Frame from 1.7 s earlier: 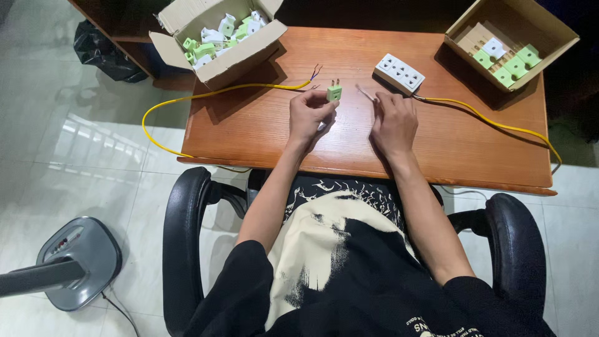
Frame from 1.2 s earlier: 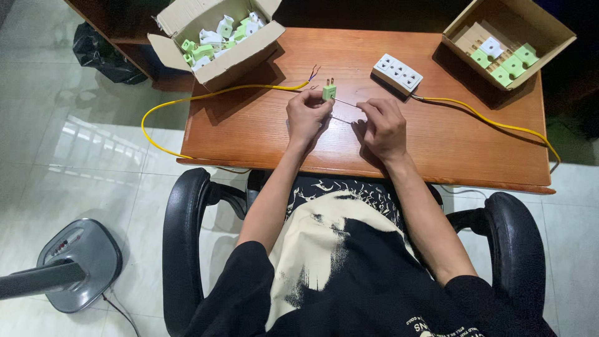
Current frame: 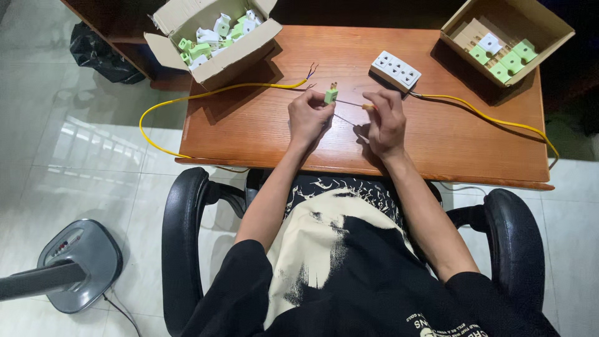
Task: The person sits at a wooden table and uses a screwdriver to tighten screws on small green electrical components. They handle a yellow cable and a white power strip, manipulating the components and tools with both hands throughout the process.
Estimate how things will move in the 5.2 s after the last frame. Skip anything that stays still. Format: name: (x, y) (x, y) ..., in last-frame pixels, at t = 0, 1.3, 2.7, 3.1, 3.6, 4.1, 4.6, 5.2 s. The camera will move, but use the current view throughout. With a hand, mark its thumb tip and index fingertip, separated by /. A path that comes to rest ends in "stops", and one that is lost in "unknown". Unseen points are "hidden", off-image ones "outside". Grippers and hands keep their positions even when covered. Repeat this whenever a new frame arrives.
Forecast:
orange and yellow screwdriver: (365, 107) (369, 106) (366, 104) (364, 106) (365, 107) (363, 107) (363, 106) (355, 100)
right hand: (368, 103)/(364, 94) (367, 100)/(377, 101) (362, 108)/(375, 98) (365, 107)/(375, 102) (366, 102)/(377, 107) (357, 109)/(369, 105) (361, 107)/(373, 105) (359, 111)/(359, 102)

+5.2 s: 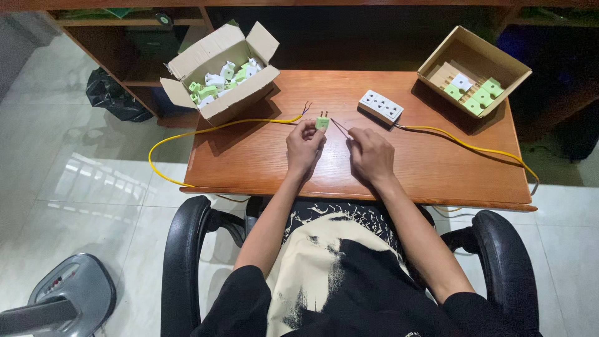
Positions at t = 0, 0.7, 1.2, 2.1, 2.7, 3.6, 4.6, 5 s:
green two-pin plug: (322, 123) (332, 126) (371, 113) (465, 65) (462, 68) (468, 71) stops
left hand: (321, 129)/(318, 122) (332, 135)/(328, 122) (342, 145)/(337, 129) (341, 144)/(339, 132) (341, 144)/(340, 133) (343, 146)/(342, 135) (280, 91)/(277, 82) (230, 76)/(222, 63)
right hand: (350, 141)/(350, 133) (338, 135)/(339, 130) (372, 117)/(366, 115) (482, 68)/(479, 67) (483, 73)/(477, 71) (376, 129)/(374, 122) (341, 150)/(339, 136) (342, 149)/(339, 137)

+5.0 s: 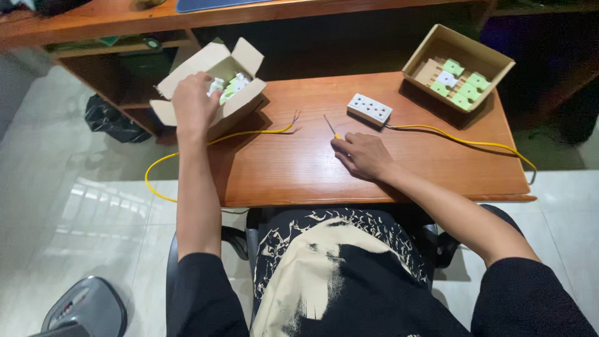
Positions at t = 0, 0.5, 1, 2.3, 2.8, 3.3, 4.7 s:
green two-pin plug: hidden hidden hidden (323, 141) (323, 143) (322, 140) (317, 127)
left hand: (219, 91)/(210, 79) (230, 93)/(232, 84) (234, 95)/(230, 76) (313, 142)/(324, 137) (323, 152)/(326, 133) (326, 133)/(325, 140) (323, 136)/(319, 130)
right hand: (335, 154)/(331, 142) (335, 154)/(334, 144) (334, 154)/(333, 142) (334, 155)/(334, 145) (334, 154)/(333, 144) (334, 154)/(332, 143) (350, 128)/(345, 126)

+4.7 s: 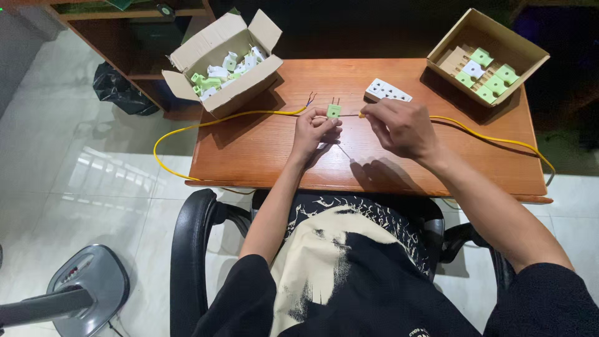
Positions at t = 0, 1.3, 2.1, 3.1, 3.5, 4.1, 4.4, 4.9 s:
right hand: (369, 113)/(364, 111) (362, 120)/(358, 113) (359, 123)/(361, 107) (365, 121)/(345, 104) (354, 129)/(345, 102) (362, 128)/(345, 102) (363, 120)/(345, 102) (357, 120)/(349, 103)

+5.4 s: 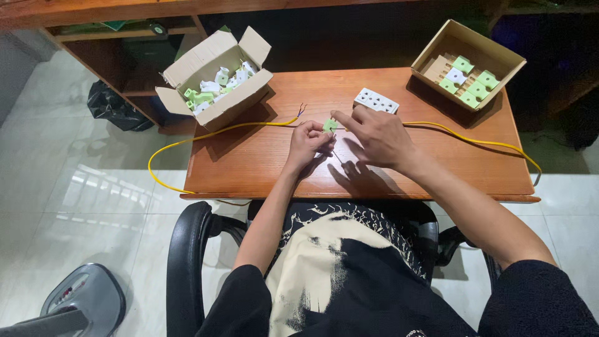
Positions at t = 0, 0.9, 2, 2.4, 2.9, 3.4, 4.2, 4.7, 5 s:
orange and yellow screwdriver: (345, 129) (348, 127) (352, 123) (354, 122) (356, 123) (355, 120) stops
green two-pin plug: (329, 124) (332, 126) (327, 122) (326, 118) (332, 117) (313, 115) (333, 144) stops
left hand: (335, 134)/(330, 130) (336, 134)/(332, 130) (329, 127)/(326, 126) (326, 125)/(321, 114) (328, 124)/(330, 115) (303, 117)/(307, 110) (331, 142)/(331, 135) (333, 154)/(329, 139) (332, 154)/(329, 142)
right hand: (345, 138)/(331, 112) (348, 130)/(341, 113) (359, 140)/(359, 132) (360, 141)/(361, 134) (360, 142)/(360, 135) (348, 148)/(354, 143) (356, 132)/(351, 128) (336, 152)/(338, 139) (337, 153)/(336, 141)

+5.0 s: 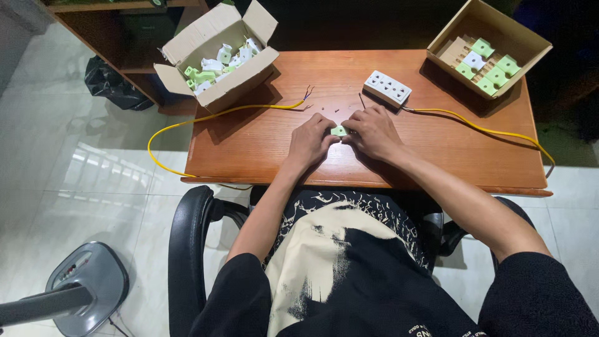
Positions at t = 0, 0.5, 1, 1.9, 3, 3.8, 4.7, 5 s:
orange and yellow screwdriver: (363, 104) (363, 104) (363, 104) (363, 104) (366, 120) (365, 119) (371, 113) (370, 112)
green two-pin plug: (339, 131) (339, 130) (328, 135) (324, 127) hidden hidden hidden hidden
small metal plug pin: hidden hidden (339, 138) (341, 138) (339, 124) stops
left hand: (338, 140)/(335, 128) (338, 140)/(334, 128) (325, 141)/(321, 130) (322, 136)/(318, 123) (339, 123)/(339, 120) (337, 123)/(335, 119) (340, 128)/(337, 123) (339, 128)/(336, 123)
right hand: (343, 139)/(342, 127) (345, 133)/(346, 122) (355, 126)/(361, 115) (350, 129)/(354, 128) (365, 129)/(372, 115) (369, 115)/(366, 115) (370, 110)/(373, 98) (373, 113)/(367, 96)

